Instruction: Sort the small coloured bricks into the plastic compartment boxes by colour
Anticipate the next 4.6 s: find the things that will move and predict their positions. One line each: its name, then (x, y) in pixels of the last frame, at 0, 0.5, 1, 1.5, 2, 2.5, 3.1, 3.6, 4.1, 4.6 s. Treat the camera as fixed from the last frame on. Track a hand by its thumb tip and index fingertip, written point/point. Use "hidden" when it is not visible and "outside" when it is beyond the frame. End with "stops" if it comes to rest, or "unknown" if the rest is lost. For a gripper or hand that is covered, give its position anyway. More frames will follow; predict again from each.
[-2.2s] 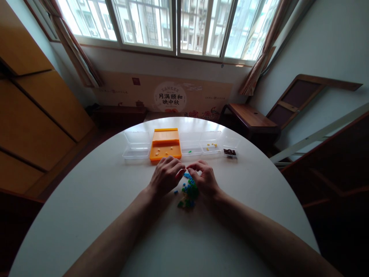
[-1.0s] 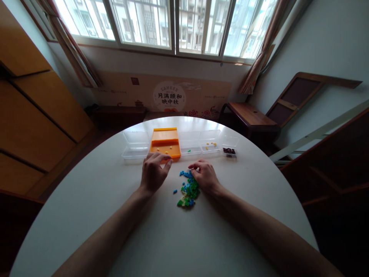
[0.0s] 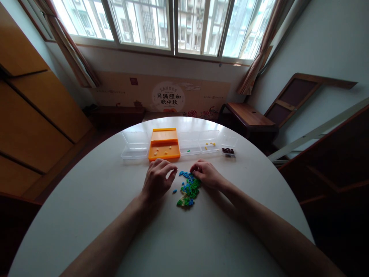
clear plastic box with hinged lid: (135, 150) (135, 150) (135, 150) (135, 150) (135, 150) (135, 150) (135, 150) (135, 150) (133, 153) (130, 161)
small blue brick: hidden hidden (186, 173) (145, 147) (135, 153) stops
small blue brick: hidden hidden hidden hidden hidden hidden (182, 172) (144, 149) (143, 154) (143, 160)
left hand: (175, 170)/(176, 171) (177, 171)/(177, 172) (184, 176)/(186, 176) (143, 149)/(143, 148) (163, 161)/(164, 160) (177, 170)/(177, 170) (181, 173)/(179, 176) (140, 148)/(139, 149) (137, 160)/(138, 155) (140, 168)/(143, 166)
right hand: (194, 173)/(190, 174) (192, 173)/(191, 175) (188, 173)/(187, 175) (198, 171)/(192, 170) (193, 174)/(187, 171) (189, 172)/(188, 173) (184, 172)/(183, 174) (188, 177)/(185, 177) (190, 178)/(189, 179) (191, 179)/(189, 180)

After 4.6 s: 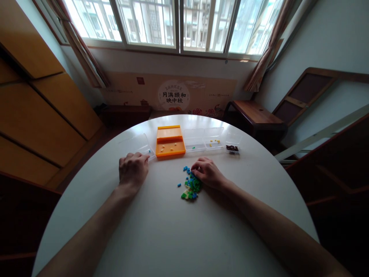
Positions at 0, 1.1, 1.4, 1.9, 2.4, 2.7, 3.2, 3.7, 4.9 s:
small blue brick: hidden hidden hidden (182, 169) (157, 158) (149, 159) stops
small blue brick: hidden hidden hidden hidden hidden hidden hidden (185, 171) (154, 159)
left hand: (147, 160)/(149, 159) (170, 167)/(170, 166) (171, 169)/(171, 169) (178, 173)/(179, 172) (157, 160)/(156, 160) (146, 156)/(145, 155) (159, 163)/(159, 164) (166, 170)/(167, 169) (153, 160)/(151, 160)
right hand: (194, 171)/(191, 172) (190, 169)/(187, 170) (191, 169)/(189, 170) (185, 170)/(184, 171) (193, 164)/(191, 165) (193, 170)/(187, 167) (189, 171)/(183, 171) (188, 174)/(185, 174) (187, 173)/(181, 168)

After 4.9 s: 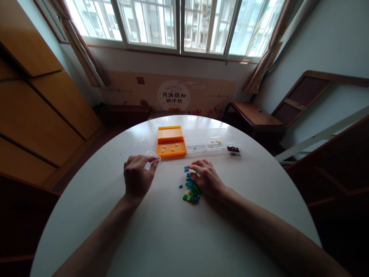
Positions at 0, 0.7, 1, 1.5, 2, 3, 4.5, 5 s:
left hand: (157, 160)/(155, 161) (166, 165)/(167, 165) (169, 167)/(171, 167) (180, 176)/(181, 177) (182, 177)/(182, 180) (164, 163)/(164, 162) (150, 155)/(149, 154) (179, 175)/(181, 173)
right hand: (191, 174)/(185, 169) (192, 173)/(186, 172) (193, 173)/(188, 171) (192, 172)/(189, 173) (186, 176)/(185, 177) (195, 172)/(193, 174) (193, 177)/(190, 178) (189, 175)/(188, 176)

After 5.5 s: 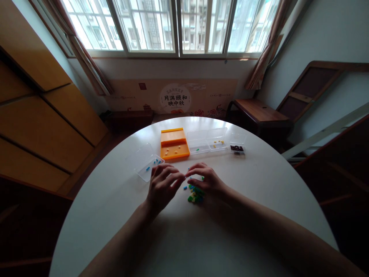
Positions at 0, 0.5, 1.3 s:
small blue brick: (186, 177) (157, 166) hidden
left hand: (182, 176)/(182, 177) (151, 158)/(149, 156) (169, 168)/(170, 167)
right hand: (188, 180)/(185, 177) (194, 177)/(189, 176) (196, 175)/(195, 177)

